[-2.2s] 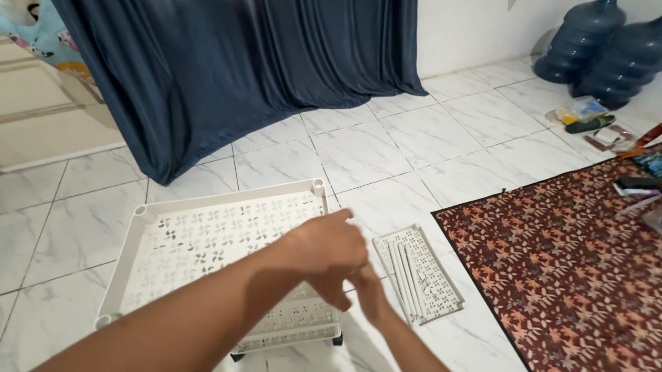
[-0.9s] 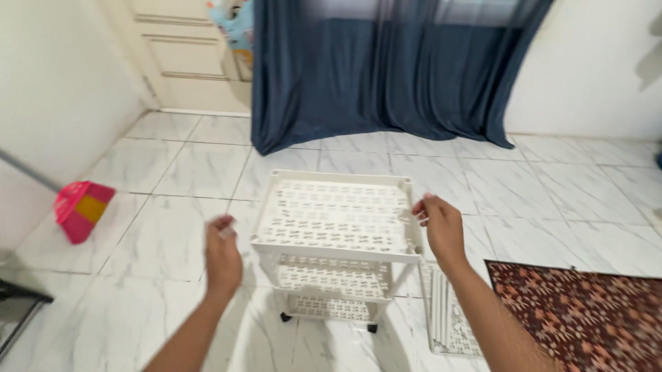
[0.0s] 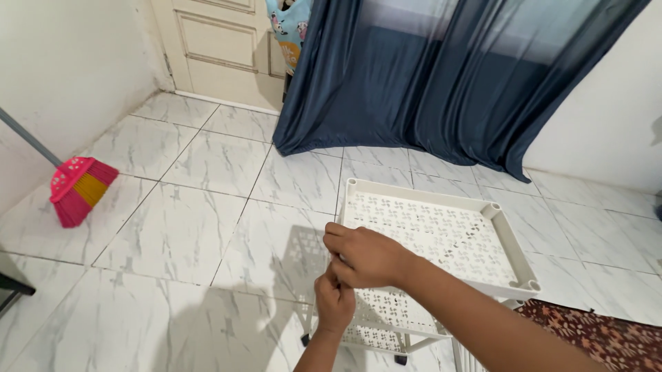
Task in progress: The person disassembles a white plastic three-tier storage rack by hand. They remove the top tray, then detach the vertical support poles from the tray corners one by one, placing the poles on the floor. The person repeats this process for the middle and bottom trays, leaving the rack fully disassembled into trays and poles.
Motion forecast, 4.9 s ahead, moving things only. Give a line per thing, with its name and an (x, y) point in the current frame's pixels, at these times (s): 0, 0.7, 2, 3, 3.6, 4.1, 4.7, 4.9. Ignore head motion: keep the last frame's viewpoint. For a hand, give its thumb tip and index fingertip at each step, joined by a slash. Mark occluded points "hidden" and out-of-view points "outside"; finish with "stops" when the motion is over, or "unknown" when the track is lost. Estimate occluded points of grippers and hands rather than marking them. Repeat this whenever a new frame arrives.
white perforated plastic tray: (434, 240) (423, 240) (438, 235) (439, 238) (439, 239) (438, 236) (450, 233) (445, 246)
white wheeled plastic rack: (388, 315) (375, 306) (386, 306) (380, 310) (382, 303) (382, 297) (412, 292) (412, 292)
left hand: (349, 269)/(352, 261) (333, 190)/(343, 189) (341, 199)/(353, 201) (341, 193)/(348, 209) (345, 195)/(357, 205) (359, 207)/(362, 212) (363, 230)/(366, 235) (365, 234)/(370, 237)
right hand: (339, 265)/(343, 259) (347, 174)/(364, 172) (345, 185)/(355, 180) (344, 189)/(352, 185) (347, 189)/(353, 179) (351, 183)/(353, 176) (352, 188)/(358, 183) (377, 183)/(385, 171)

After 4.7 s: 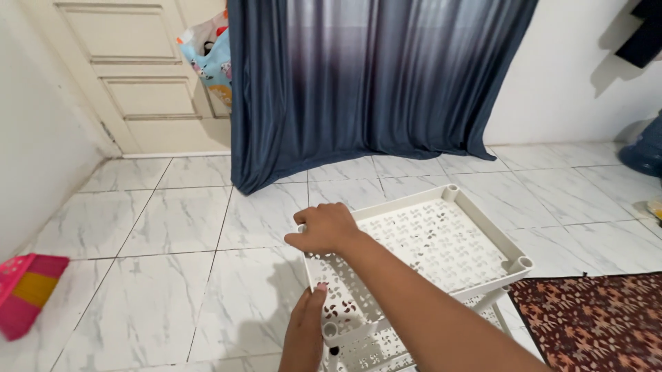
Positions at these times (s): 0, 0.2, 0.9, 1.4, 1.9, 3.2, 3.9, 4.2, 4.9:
white perforated plastic tray: (414, 258) (421, 275) (399, 272) (396, 265) (651, 284) (471, 355) (467, 355) (461, 353) (461, 353)
white wheeled plastic rack: (388, 346) (388, 346) (363, 348) (344, 335) stops
left hand: (318, 286)/(325, 285) (320, 291)/(330, 288) (291, 291)/(292, 295) (289, 266)/(291, 267) (500, 204)/(490, 217) outside/(411, 361) outside/(409, 360) outside (432, 367)/(428, 321)
right hand: (292, 240)/(302, 229) (318, 229)/(328, 207) (453, 325)/(452, 324) (498, 289)/(478, 282) outside/(636, 325) outside outside outside (424, 325)/(421, 339)

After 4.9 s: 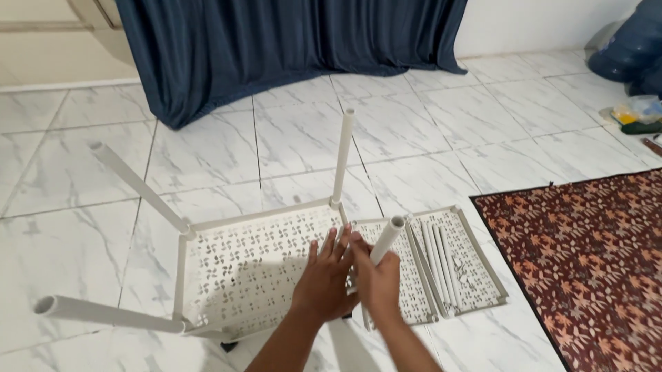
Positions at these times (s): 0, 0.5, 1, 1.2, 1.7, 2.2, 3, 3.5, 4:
white plastic pole: (379, 251) (381, 250) (382, 249) (380, 251) (382, 254) (382, 256) (413, 252) (408, 278) (402, 280)
left hand: (365, 292)/(361, 241) (362, 290)/(362, 241) (362, 291)/(362, 244) (362, 285)/(365, 241) (359, 287)/(360, 240) (364, 291)/(366, 246) (365, 298)/(364, 248) (367, 292)/(364, 243) (364, 254)/(332, 215)
right hand: (352, 245)/(349, 262) (349, 248)/(350, 269) (347, 254)/(352, 272) (356, 246)/(349, 267) (361, 244)/(352, 266) (347, 258)/(359, 283) (413, 261)/(410, 268) (407, 297)/(414, 297) (395, 256)/(404, 255)

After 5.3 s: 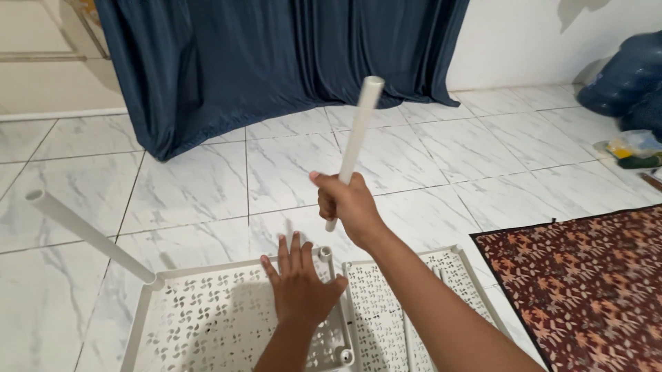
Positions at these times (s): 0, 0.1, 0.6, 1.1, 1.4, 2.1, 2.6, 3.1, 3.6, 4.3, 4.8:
white wheeled plastic rack: (238, 322) (241, 320) (235, 330) (239, 330) (244, 330) (244, 334) (252, 319) (260, 318) (247, 320) (247, 330) (257, 331)
white plastic pole: (353, 153) (360, 153) (390, 283) (392, 324) (398, 332) (392, 343) stops
white plastic pole: outside outside outside outside outside outside outside outside outside (250, 212) (397, 305)
left hand: (343, 281)/(306, 243) (342, 280)/(305, 242) (344, 279)/(305, 242) (346, 278)/(306, 241) (347, 276)/(307, 239) outside (146, 371)/(149, 337) (146, 363)/(165, 358) outside/(129, 338) outside/(171, 360) outside/(169, 370)
right hand: (319, 178)/(339, 205) (326, 176)/(341, 204) (391, 292)/(390, 298) (389, 340)/(396, 344) (393, 344)/(402, 347) (308, 256)/(302, 255) outside outside outside (222, 240)/(244, 275) (397, 305)/(391, 314)

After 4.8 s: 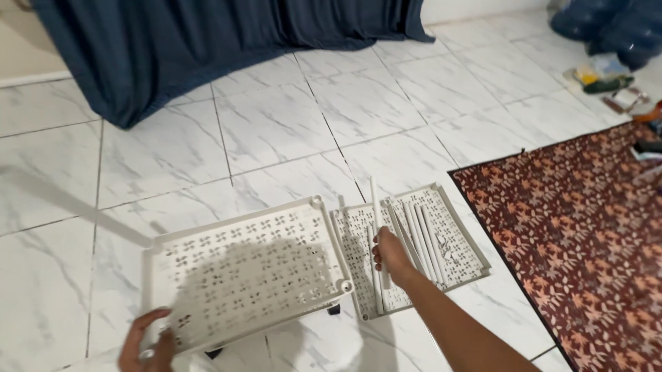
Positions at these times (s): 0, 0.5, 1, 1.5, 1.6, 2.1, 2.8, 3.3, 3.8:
white wheeled plastic rack: (248, 274) (236, 279) (259, 263) (282, 256) (283, 253) (289, 253) (280, 272) (259, 278) (247, 286)
white plastic pole: (379, 232) (370, 267) hidden hidden hidden hidden hidden hidden (384, 254)
white plastic pole: (78, 207) (78, 207) (78, 207) (113, 193) (112, 191) (123, 194) (191, 79) (383, 197) (365, 268)
left hand: (166, 333)/(167, 318) (157, 334)/(157, 323) (186, 319)/(179, 305) (179, 223)/(173, 212) (185, 226)/(180, 217) (200, 235)/(195, 230) (194, 232)/(192, 243) (186, 237)/(179, 251) (175, 244)/(163, 259)
right hand: (378, 233)/(373, 242) (369, 281)/(381, 273) (359, 210)/(363, 208) (88, 217)/(117, 203) (77, 211)/(115, 225) (111, 193)/(132, 230) (163, 114)/(193, 147) (380, 198)/(379, 202) (367, 280)/(373, 276)

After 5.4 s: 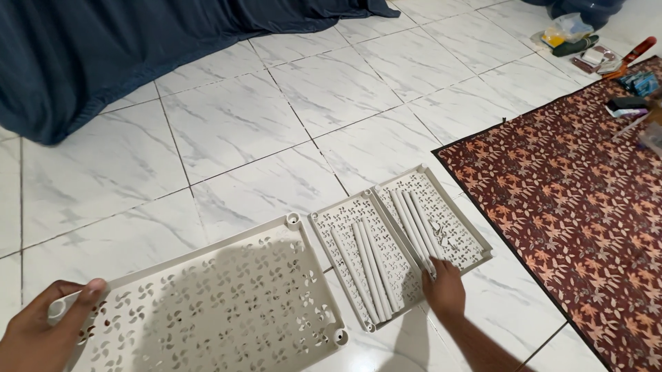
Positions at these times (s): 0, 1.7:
white perforated plastic tray: (367, 258) (411, 228)
white wheeled plastic rack: (207, 315) (223, 303)
white perforated tray with loose poles: (430, 222) (465, 204)
right hand: (423, 272)/(432, 257) (366, 230)/(367, 214)

